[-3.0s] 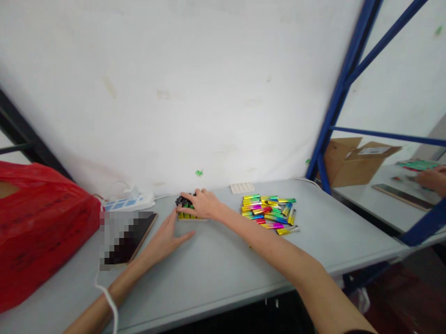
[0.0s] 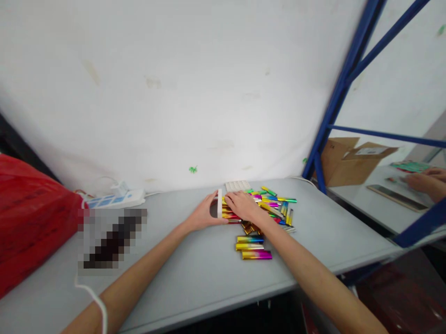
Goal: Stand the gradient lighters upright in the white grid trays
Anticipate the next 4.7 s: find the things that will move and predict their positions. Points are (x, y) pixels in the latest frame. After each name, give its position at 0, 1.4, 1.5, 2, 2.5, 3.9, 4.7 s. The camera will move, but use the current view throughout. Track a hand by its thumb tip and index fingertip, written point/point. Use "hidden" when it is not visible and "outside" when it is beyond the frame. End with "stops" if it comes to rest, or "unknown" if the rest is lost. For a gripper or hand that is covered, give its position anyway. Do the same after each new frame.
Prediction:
white grid tray: (220, 204) (212, 205) (211, 205) (214, 205) (210, 204) (213, 189) hidden
bunch of gradient lighters: (232, 209) (226, 212) (226, 212) (231, 216) (230, 219) (241, 215) (241, 215)
left hand: (226, 223)/(220, 190) (221, 222)/(220, 194) (220, 221)/(218, 194) (221, 222)/(219, 194) (216, 218)/(214, 191) (207, 195)/(208, 194) (224, 190)/(225, 187)
right hand: (226, 199)/(226, 200) (224, 205)/(225, 205) (224, 204)/(223, 204) (217, 213)/(219, 209) (217, 216)/(218, 215) (241, 190)/(240, 191) (244, 187)/(243, 188)

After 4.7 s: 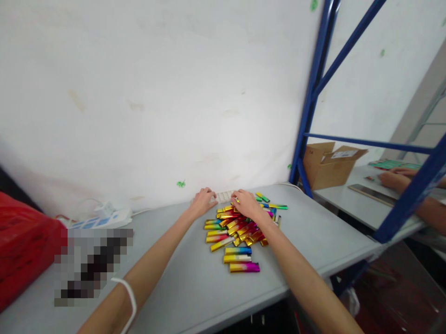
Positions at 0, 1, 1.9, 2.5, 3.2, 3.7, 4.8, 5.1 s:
white grid tray: (224, 197) (175, 238) (198, 232) stops
red-gold gradient lighter: hidden (237, 203) (228, 198) (220, 209) (194, 221) (187, 223) (177, 224) (177, 224)
magenta-gold gradient lighter: (245, 267) (245, 267) (245, 267) (245, 267) (245, 267) (245, 267) (241, 270) (230, 223)
left hand: (215, 202)/(215, 199) (160, 246)/(156, 249) (194, 246)/(196, 234) (196, 249)/(192, 232) stops
right hand: (232, 198)/(232, 199) (236, 204)/(234, 204) (225, 190)/(225, 191) (214, 205)/(224, 215) (191, 221)/(199, 225) (186, 225)/(192, 221) (248, 275)/(247, 268) (230, 211)/(229, 214)

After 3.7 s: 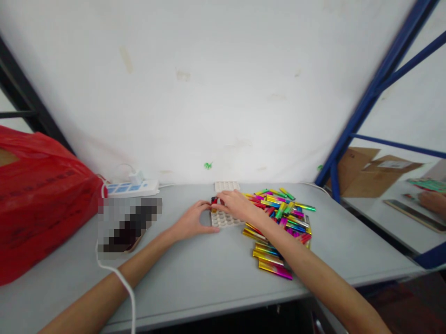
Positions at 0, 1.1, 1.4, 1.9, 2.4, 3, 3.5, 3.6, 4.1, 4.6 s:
magenta-gold gradient lighter: (275, 269) (270, 260) (270, 213) (245, 197) (236, 199) (219, 206) (214, 207) stops
silver-gold gradient lighter: (268, 259) (268, 259) (268, 259) (268, 259) (268, 259) (268, 259) (268, 259) (268, 259) (263, 245) (249, 185)
right hand: (212, 205)/(217, 202) (278, 266)/(276, 259) (271, 200)/(264, 203) (235, 191)/(244, 204) (230, 197)/(233, 204) (214, 208)/(218, 210) (227, 215)/(230, 218) (241, 233)/(244, 233) (272, 250)/(266, 246) (248, 173)/(247, 181)

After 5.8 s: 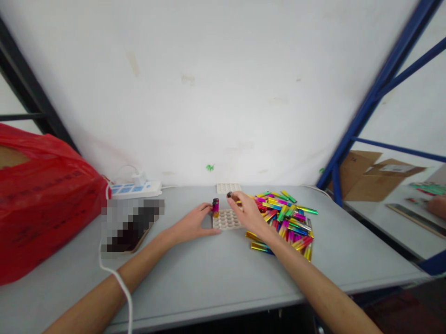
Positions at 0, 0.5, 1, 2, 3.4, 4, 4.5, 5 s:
silver-gold gradient lighter: (234, 199) (221, 210) (219, 216) (218, 211) stops
red-gold gradient lighter: hidden hidden hidden (259, 203) (248, 203) (244, 203) (226, 213) (219, 217)
right hand: (228, 198)/(228, 202) (216, 210)/(220, 211) (214, 214)/(218, 214) (261, 208)/(257, 207) (246, 187)/(244, 209) (242, 189)/(237, 208) (223, 207)/(224, 211) (213, 217)/(219, 215)

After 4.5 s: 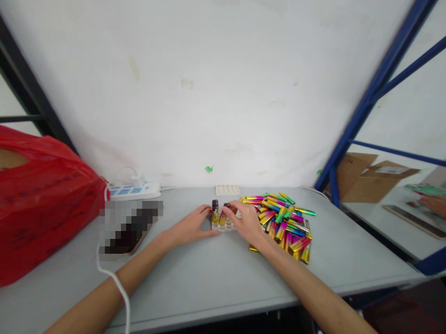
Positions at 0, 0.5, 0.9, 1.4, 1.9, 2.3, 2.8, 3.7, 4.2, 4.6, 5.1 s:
magenta-gold gradient lighter: hidden hidden hidden (256, 201) (255, 195) (246, 200) (245, 207) (217, 221) stops
red-gold gradient lighter: hidden hidden hidden hidden hidden hidden hidden hidden hidden (249, 197) (242, 206)
right hand: (222, 208)/(223, 212) (212, 219)/(218, 217) (253, 201)/(250, 197) (252, 205)/(252, 201) (246, 192)/(250, 198) (242, 192)/(241, 203) (241, 194)/(241, 214) (216, 222)/(216, 220) (246, 203)/(242, 200) (249, 199)/(249, 199) (243, 193)/(242, 200)

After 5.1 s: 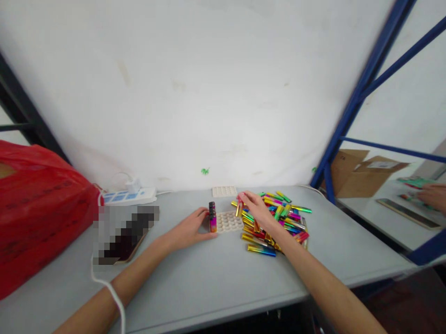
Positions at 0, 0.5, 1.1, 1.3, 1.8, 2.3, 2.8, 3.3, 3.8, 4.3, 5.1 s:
red-gold gradient lighter: (239, 207) (245, 200) (228, 212) (227, 207) (220, 211) stops
silver-gold gradient lighter: hidden hidden hidden hidden hidden (247, 201) (238, 195) (238, 204) (240, 207) (227, 215) (220, 214)
right hand: (239, 194)/(239, 201) (235, 194)/(244, 208) (225, 205)/(229, 214) (225, 204)/(229, 211) (220, 217)/(224, 216) (251, 205)/(249, 207) (242, 192)/(240, 199) (237, 193)/(235, 199) (237, 196)/(242, 213) (224, 209)/(228, 214) (219, 219)/(224, 219)

